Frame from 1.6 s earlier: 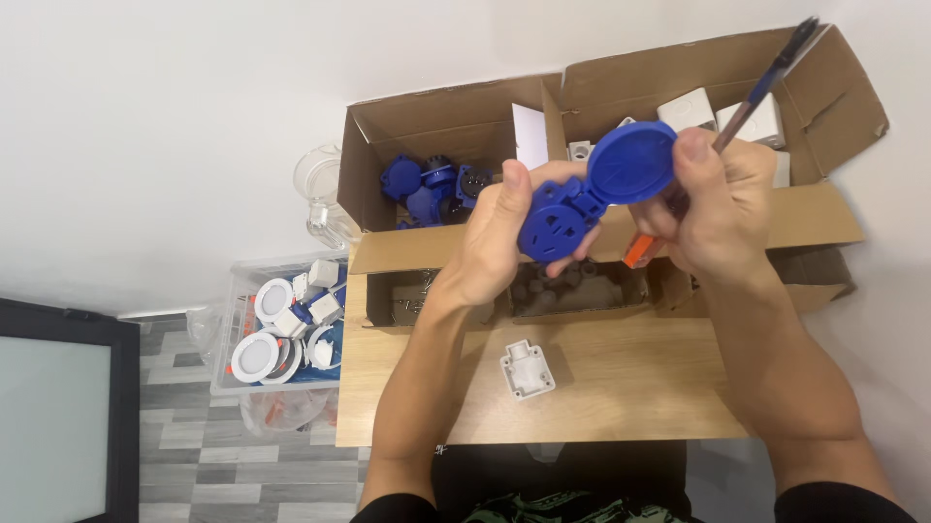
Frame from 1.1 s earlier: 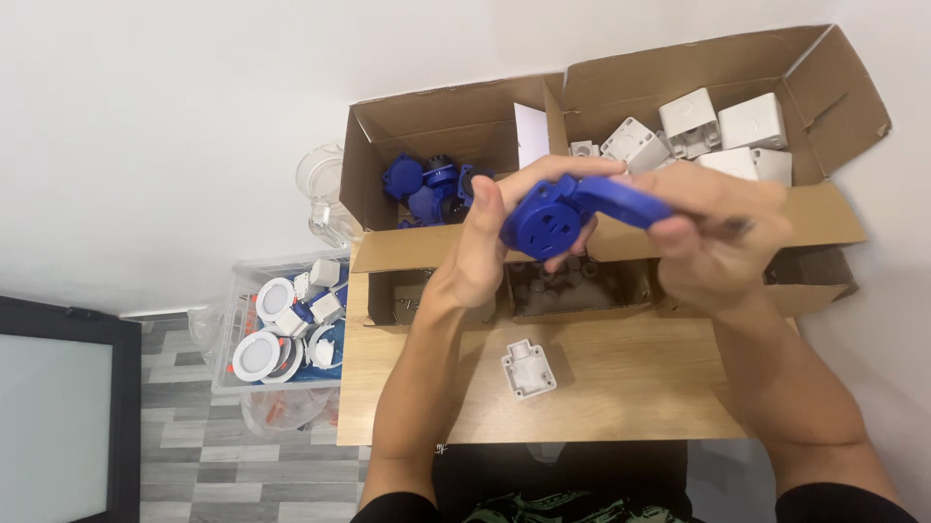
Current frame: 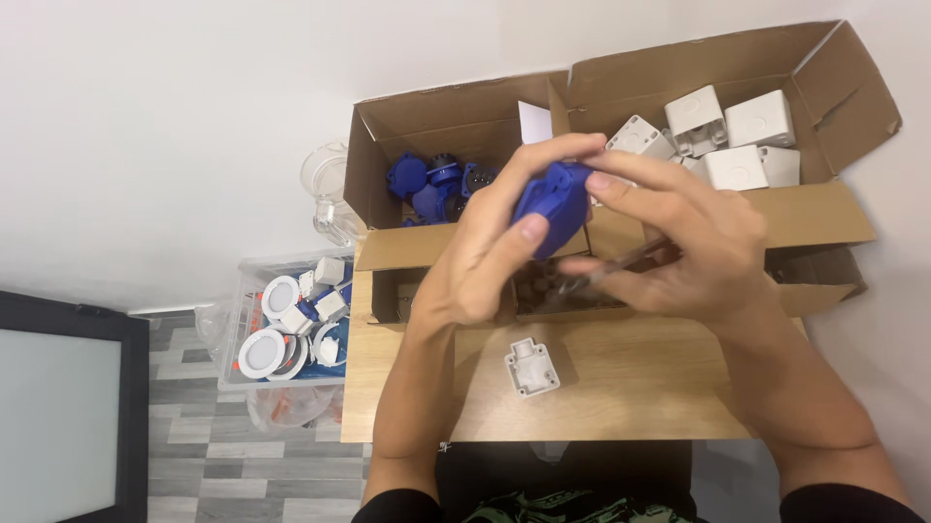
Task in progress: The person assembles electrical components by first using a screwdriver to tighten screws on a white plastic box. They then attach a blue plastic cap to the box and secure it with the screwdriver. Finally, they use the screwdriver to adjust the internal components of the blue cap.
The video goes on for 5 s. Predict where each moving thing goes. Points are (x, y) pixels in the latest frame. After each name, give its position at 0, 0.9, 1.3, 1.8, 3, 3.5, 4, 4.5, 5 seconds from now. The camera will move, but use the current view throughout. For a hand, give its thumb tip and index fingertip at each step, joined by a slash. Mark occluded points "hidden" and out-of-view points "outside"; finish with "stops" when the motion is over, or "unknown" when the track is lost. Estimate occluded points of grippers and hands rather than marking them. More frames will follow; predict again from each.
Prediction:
blue plastic socket with hinged cap: (554, 208) (577, 206) (581, 214) (519, 198) hidden hidden hidden hidden hidden
white plastic junction box: (531, 369) (531, 369) (531, 369) (531, 369) (525, 382) (553, 258) (592, 257) (588, 244) (582, 239)
orange screwdriver handle: hidden (700, 229) (698, 234) (695, 241) (632, 308) (655, 272) (684, 268) stops
metal screwdriver shaft: (611, 267) (726, 202) (744, 271) (710, 235) (500, 371) (613, 299) (708, 315) (768, 287) (753, 283)
left hand: (541, 220)/(592, 145) (569, 237)/(561, 136) (583, 251)/(577, 168) (545, 231)/(504, 144) (443, 143)/(430, 140) (529, 250)/(538, 178) (565, 293)/(579, 177) (563, 288)/(575, 159) (562, 293)/(565, 160)
right hand: (566, 266)/(596, 187) (624, 209)/(632, 167) (622, 204)/(637, 203) (626, 245)/(620, 206) (555, 400)/(523, 368) (569, 309)/(579, 217) (575, 314)/(613, 195) (576, 304)/(621, 195) (576, 299)/(611, 194)

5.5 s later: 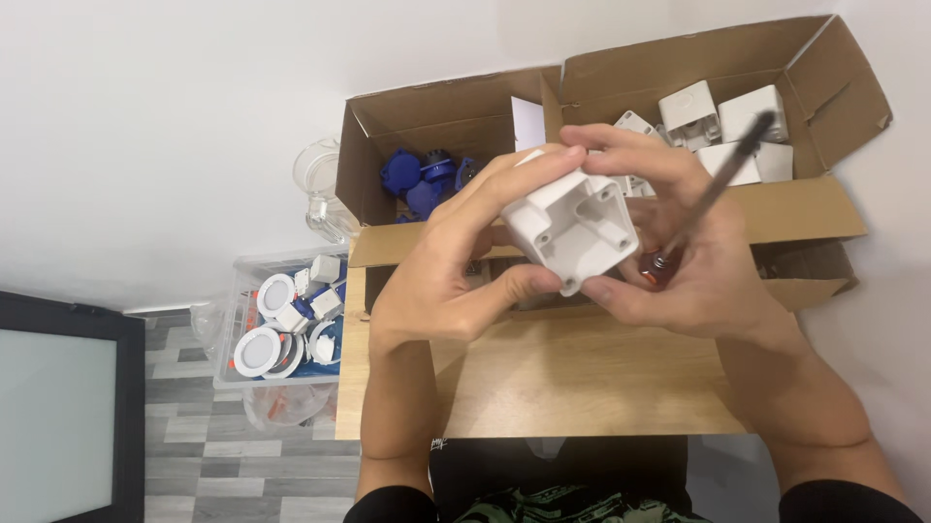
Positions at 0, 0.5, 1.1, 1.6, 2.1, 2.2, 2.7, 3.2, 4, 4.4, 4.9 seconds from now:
white plastic junction box: (570, 225) (566, 210) (562, 203) (562, 204) (562, 233) (564, 235) (567, 255) (534, 381) (491, 387) (491, 387) (499, 405)
orange screwdriver handle: (653, 272) (625, 285) (611, 289) (620, 287) (678, 284) (687, 282) (695, 300) (682, 324) (528, 460) (491, 466) (445, 425)
metal screwdriver shaft: (717, 186) (684, 172) (692, 160) (690, 160) (845, 155) (834, 168) (823, 114) (719, 248) (649, 440) (794, 427) (644, 432)
left hand: (561, 273)/(570, 161) (565, 265)/(573, 159) (565, 247)/(573, 154) (563, 253)/(570, 157) (534, 288)/(532, 182) (538, 292)/(532, 188) (545, 308)/(531, 205) (542, 414)/(521, 372) (552, 511)/(524, 443) (493, 462)/(504, 451) (490, 432)/(456, 414)
right hand: (580, 282)/(594, 170) (564, 271)/(587, 167) (562, 261)/(585, 164) (560, 262)/(579, 160) (738, 204)/(664, 183) (844, 148)/(691, 195) (773, 168)/(730, 93) (683, 293)/(652, 295) (632, 448)/(602, 454) (849, 441)/(828, 437) (618, 434)/(615, 417)

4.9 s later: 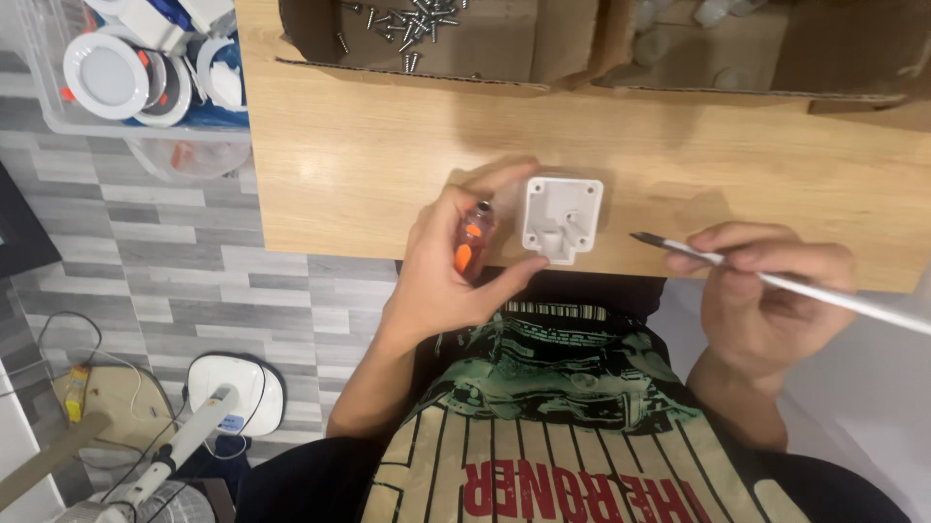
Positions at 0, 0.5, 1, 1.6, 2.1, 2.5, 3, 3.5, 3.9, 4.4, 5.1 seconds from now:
white plastic junction box: (561, 218) (582, 261) (580, 261) (582, 261) (586, 260) (588, 259) (592, 256) (593, 252) (593, 251) (598, 251) (597, 258)
orange screwdriver handle: (471, 241) (502, 278) (506, 281) (511, 290) (515, 292) (515, 292) (517, 292) (520, 296) (519, 295) (523, 295) (515, 285)
metal screwdriver shaft: (786, 285) (702, 362) (688, 364) (676, 365) (677, 368) (675, 370) (680, 371) (679, 368) (678, 365) (681, 366) (793, 325)
left hand: (543, 257)/(492, 227) (575, 324)/(510, 261) (578, 327)/(505, 265) (581, 329)/(510, 271) (586, 332)/(514, 270) (587, 329)/(515, 270) (587, 330)/(522, 267) (592, 324)/(528, 269) (594, 319)/(527, 268) (594, 319)/(533, 265) (603, 352)/(532, 253)
right hand: (734, 277)/(738, 255) (636, 334)/(647, 310) (629, 327)/(643, 299) (626, 328)/(630, 305) (626, 323)/(630, 312) (629, 331)/(629, 310) (625, 330)/(630, 309) (627, 326)/(629, 304) (630, 326)/(635, 310) (624, 331)/(636, 307) (785, 326)/(771, 295)

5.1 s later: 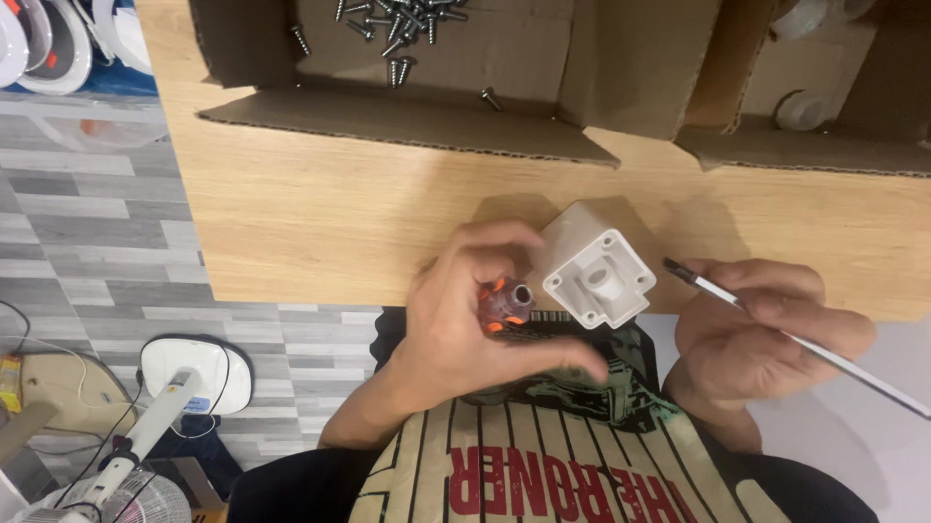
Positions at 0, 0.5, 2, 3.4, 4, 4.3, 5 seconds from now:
white plastic junction box: (595, 270) (598, 293) (601, 294) stops
orange screwdriver handle: (503, 304) (517, 314) (532, 332) (542, 347) (542, 343) (543, 350) (545, 352)
metal screwdriver shaft: (804, 343) (766, 380) (752, 351) (756, 362) (743, 381) (737, 394) (724, 402)
left hand: (602, 377)/(523, 267) (597, 356)/(524, 290) (555, 292)/(515, 304) (575, 326)/(530, 324) (568, 336)/(526, 324) (571, 321)/(532, 327) (565, 305)/(532, 326)
right hand: (798, 345)/(780, 307) (692, 334)/(702, 335) (689, 316)/(698, 311) (693, 321)/(689, 312) (670, 351)/(686, 317) (668, 353)/(650, 311) (652, 337)/(650, 310)

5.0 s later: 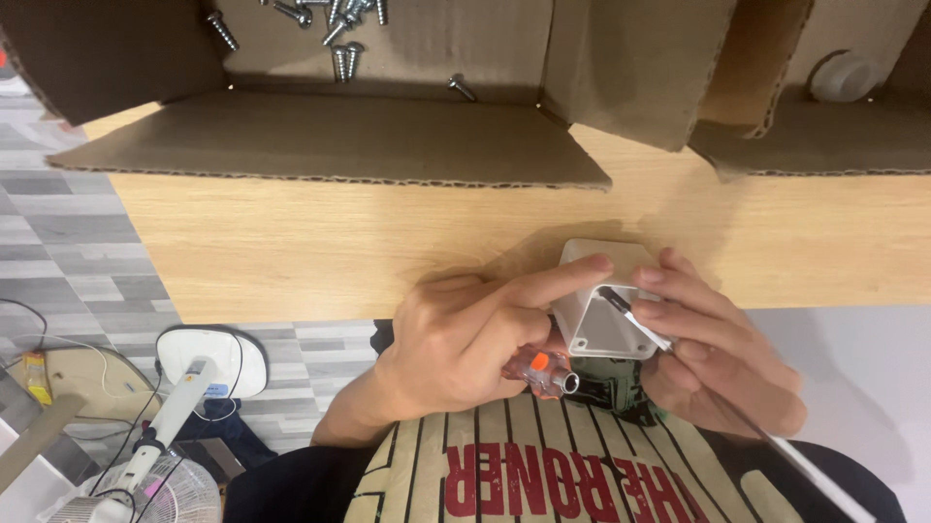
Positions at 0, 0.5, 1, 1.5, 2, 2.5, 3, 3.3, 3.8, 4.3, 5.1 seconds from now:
white plastic junction box: (607, 301) (606, 299) (605, 294) (609, 294) (616, 266) (623, 246) (641, 232) (641, 232) (641, 232) (641, 232) (648, 242)
orange screwdriver handle: (541, 372) (542, 373) (541, 363) (540, 351) (542, 317) (568, 337) (604, 484) outside outside outside outside
metal screwdriver shaft: (742, 417) (703, 425) (701, 424) (732, 446) (757, 415) (799, 382) (895, 496) outside outside outside (798, 97)
left hand: (561, 318)/(525, 343) (567, 327)/(514, 345) (567, 326)/(521, 341) (578, 324)/(530, 327) (598, 303)/(541, 292) (625, 335)/(560, 275) (611, 435)/(564, 357) (610, 517)/(559, 432) outside outside/(620, 491) (701, 318)/(726, 240)
right hand: (661, 341)/(658, 315) (648, 367)/(644, 327) (637, 332)/(638, 307) (642, 353)/(664, 347) (636, 308)/(695, 323) (678, 310)/(698, 300) (754, 447)/(757, 424) (718, 509)/(721, 488) outside outside (811, 124)/(823, 101)

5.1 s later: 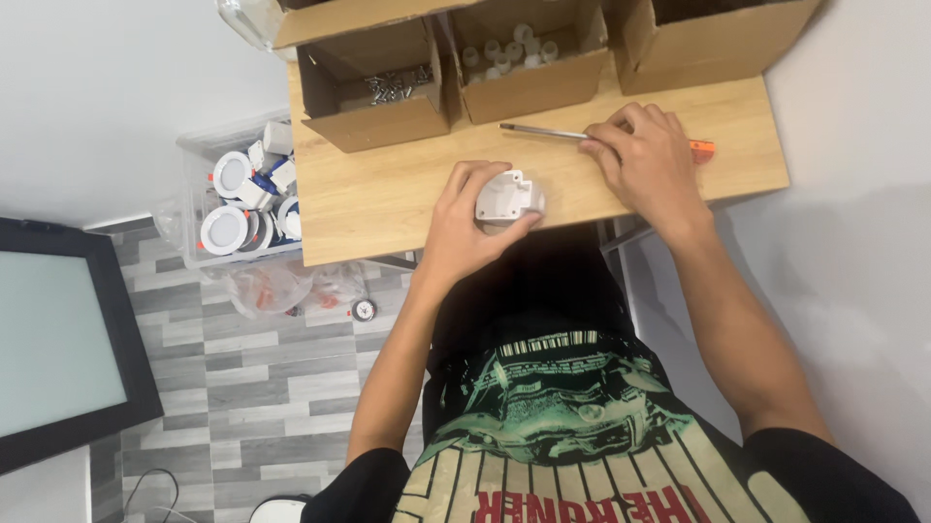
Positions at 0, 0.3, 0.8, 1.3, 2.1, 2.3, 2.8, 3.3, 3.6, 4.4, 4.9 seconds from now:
white plastic junction box: (508, 198) (508, 178) (492, 177) (498, 165) (506, 173) (504, 173) (502, 172) (502, 170) (494, 173) (504, 173) (493, 173)
orange screwdriver handle: (684, 151) (659, 133) (657, 128) (646, 127) stops
metal screwdriver shaft: (567, 135) (545, 133) (541, 129) stops
left hand: (538, 220)/(510, 165) (524, 202)/(494, 152) (507, 197)/(479, 148) (512, 196)/(485, 135) (521, 198)/(493, 133) (520, 198)/(492, 134) (519, 197)/(491, 133) (519, 196)/(491, 133) (512, 197)/(482, 141) (501, 202)/(478, 128) (501, 199)/(477, 136)
right hand: (585, 145)/(588, 136) (560, 137)/(568, 132) (559, 131)/(564, 123) (526, 161)/(514, 119) (516, 170)/(499, 139) (508, 178)/(494, 137) (515, 169)/(499, 133) (513, 172)/(501, 129) (523, 164)/(499, 119) (498, 196)/(515, 127) (517, 187)/(500, 129)

